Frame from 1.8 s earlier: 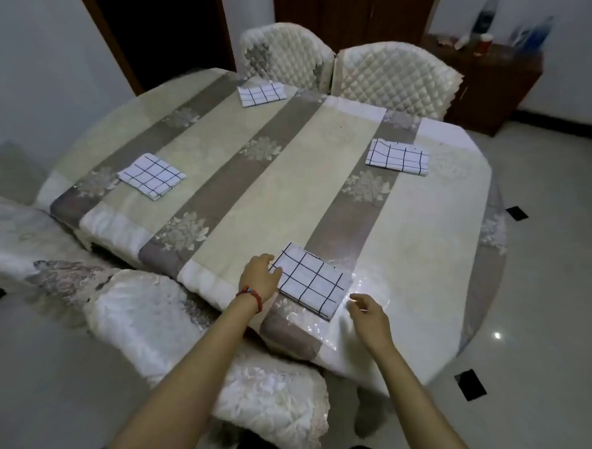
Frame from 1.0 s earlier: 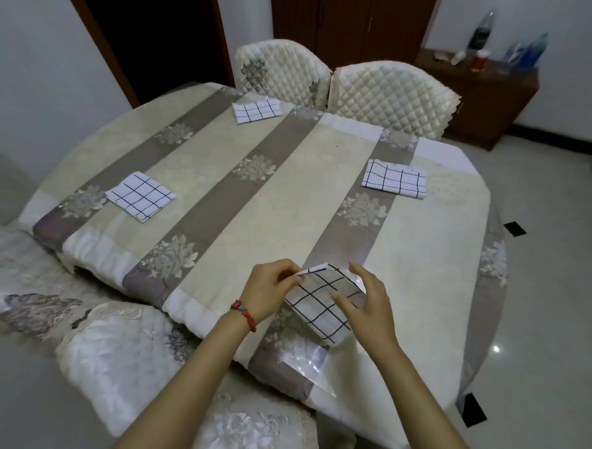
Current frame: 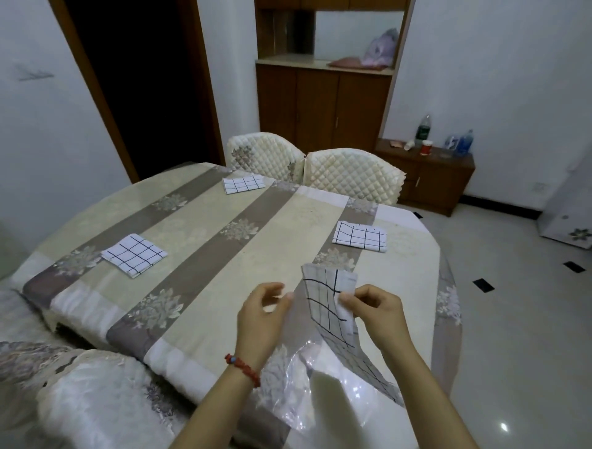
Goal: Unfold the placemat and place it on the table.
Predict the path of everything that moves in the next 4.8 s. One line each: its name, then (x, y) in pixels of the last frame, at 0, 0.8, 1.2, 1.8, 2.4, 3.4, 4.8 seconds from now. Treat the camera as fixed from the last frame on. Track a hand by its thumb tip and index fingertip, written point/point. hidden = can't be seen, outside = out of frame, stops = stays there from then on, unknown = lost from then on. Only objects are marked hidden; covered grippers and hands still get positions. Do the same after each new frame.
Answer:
white grid placemat: (340, 319) (334, 320) (314, 327) (319, 365) (310, 293) (303, 302) (302, 328)
left hand: (290, 290)/(285, 282) (282, 278)/(289, 283) (263, 263)/(271, 270) (326, 282)/(331, 291) (208, 247)/(211, 249) (247, 235)/(251, 237) (225, 300)/(224, 303)
right hand: (338, 295)/(346, 306) (374, 284)/(376, 299) (406, 280)/(414, 269) (328, 279)/(328, 285) (428, 257)/(426, 263) (388, 268)/(381, 266) (385, 322)/(383, 330)

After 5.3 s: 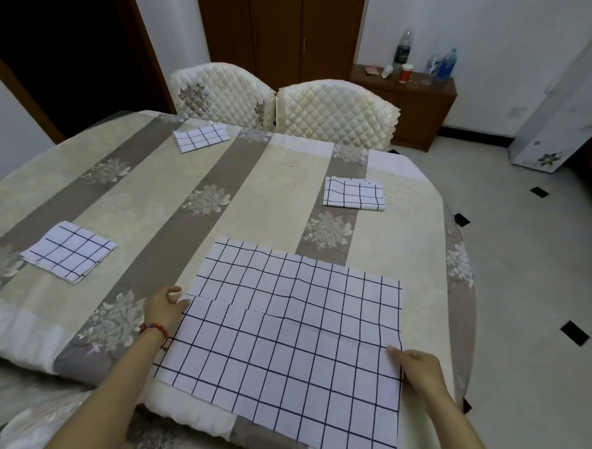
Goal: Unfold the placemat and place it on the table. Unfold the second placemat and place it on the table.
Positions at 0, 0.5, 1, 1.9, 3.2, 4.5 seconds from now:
left hand: (187, 301)/(180, 292) (222, 291)/(220, 280) (251, 306)/(241, 281) (250, 306)/(240, 278) (286, 328)/(277, 301) (443, 276)/(415, 270)
right hand: (385, 347)/(408, 363) (353, 314)/(364, 302) (302, 327)/(315, 303) (303, 311)/(312, 287) (328, 346)/(338, 325) (546, 272)/(533, 261)

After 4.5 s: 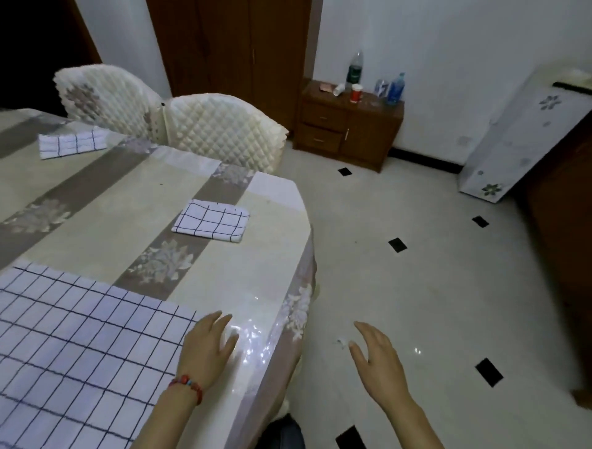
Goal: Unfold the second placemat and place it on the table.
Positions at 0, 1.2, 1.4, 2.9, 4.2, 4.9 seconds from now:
white grid placemat: (211, 220) (214, 219) (213, 216) (204, 220) (228, 217) (198, 225)
left hand: (238, 331)/(227, 318) (203, 290)/(189, 297) (205, 292)/(192, 297) (168, 218)/(178, 225) (140, 235)/(142, 235) (156, 136)/(151, 139)
right hand: (347, 334)/(354, 316) (229, 214)/(232, 213) (226, 210)/(230, 215) (232, 196)/(233, 196) (208, 144)/(204, 150) (169, 132)/(154, 136)

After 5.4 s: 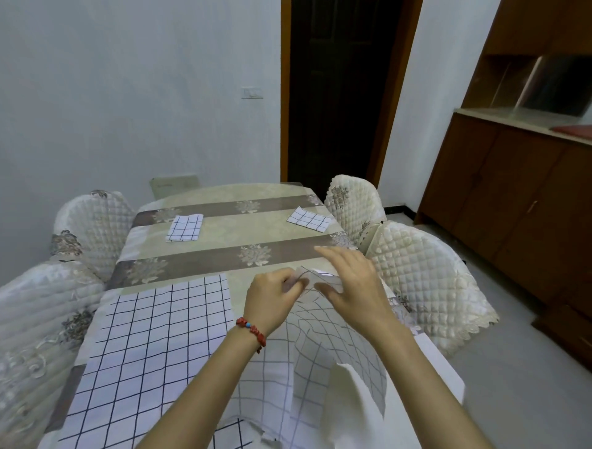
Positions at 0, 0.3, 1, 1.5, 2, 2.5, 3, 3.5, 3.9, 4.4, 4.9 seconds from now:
white grid placemat: (305, 361) (326, 351) (414, 301) (359, 277) (352, 238) (359, 279) (344, 297) (343, 295) (345, 297) (331, 308) (331, 308)
left hand: (307, 275)/(293, 294) (338, 277)/(321, 298) (337, 287)/(343, 300) (284, 267)/(283, 273) (326, 266)/(318, 268) (395, 339)/(387, 330) (395, 354)/(391, 341) (413, 353)/(407, 342) (367, 313)/(363, 319) (331, 308)/(311, 324) (326, 321)/(312, 342)
right hand: (315, 280)/(315, 249) (355, 254)/(350, 259) (449, 218)/(445, 218) (369, 194)/(365, 196) (343, 179)/(338, 181) (355, 222)/(349, 225) (353, 246)/(349, 250) (352, 250)/(349, 256) (350, 262)/(333, 273) (326, 285)/(304, 287) (304, 297)/(280, 302)

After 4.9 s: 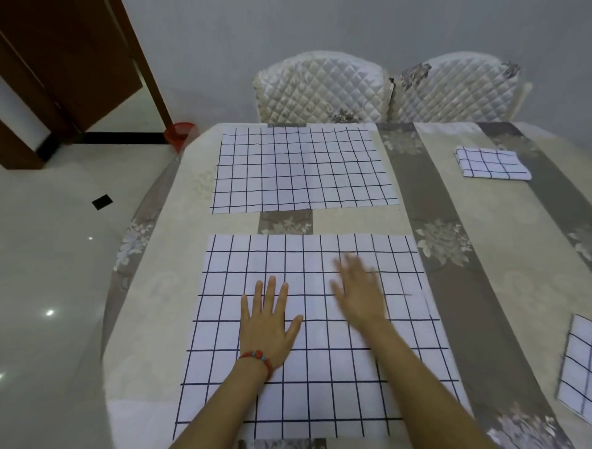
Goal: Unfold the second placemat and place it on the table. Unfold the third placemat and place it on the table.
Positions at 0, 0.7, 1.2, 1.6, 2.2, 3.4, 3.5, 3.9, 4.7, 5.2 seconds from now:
white grid placemat: (578, 366) (578, 366) (578, 366) (578, 366) (587, 376) outside outside outside outside outside
left hand: (297, 309)/(279, 287) (277, 306)/(250, 277) (301, 321)/(286, 296) (355, 343)/(317, 304) outside/(565, 378) outside/(555, 338) outside outside outside outside
right hand: (332, 278)/(338, 256) (404, 334)/(412, 307) (411, 334)/(413, 310) (410, 335)/(414, 308) outside outside outside outside outside outside

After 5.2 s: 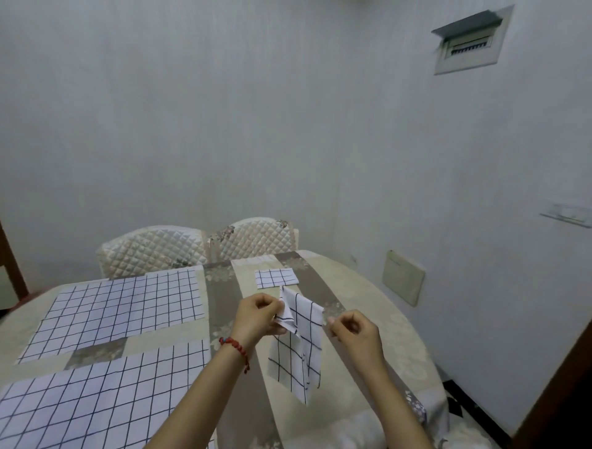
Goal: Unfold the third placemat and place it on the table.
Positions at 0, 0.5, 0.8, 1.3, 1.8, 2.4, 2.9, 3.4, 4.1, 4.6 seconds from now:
white grid placemat: (298, 343) (314, 352) (312, 334) (344, 371) (304, 337) (302, 339) (343, 360) (339, 361) (333, 365) (344, 370)
left hand: (280, 305)/(282, 309) (306, 299)/(307, 304) (294, 290)/(294, 294) (332, 312)/(330, 313) (291, 266)/(290, 277) (270, 267)/(275, 276) (299, 282)/(285, 273) (337, 312)/(342, 315) (331, 304)/(338, 307) (316, 286)/(328, 310)
right hand: (328, 320)/(335, 330) (319, 320)/(313, 312) (347, 330)/(337, 332) (325, 302)/(335, 315) (364, 322)/(376, 333) (354, 292)/(372, 307) (337, 293)/(352, 307) (321, 322)/(341, 328) (334, 309)/(337, 321) (334, 314)/(340, 325)

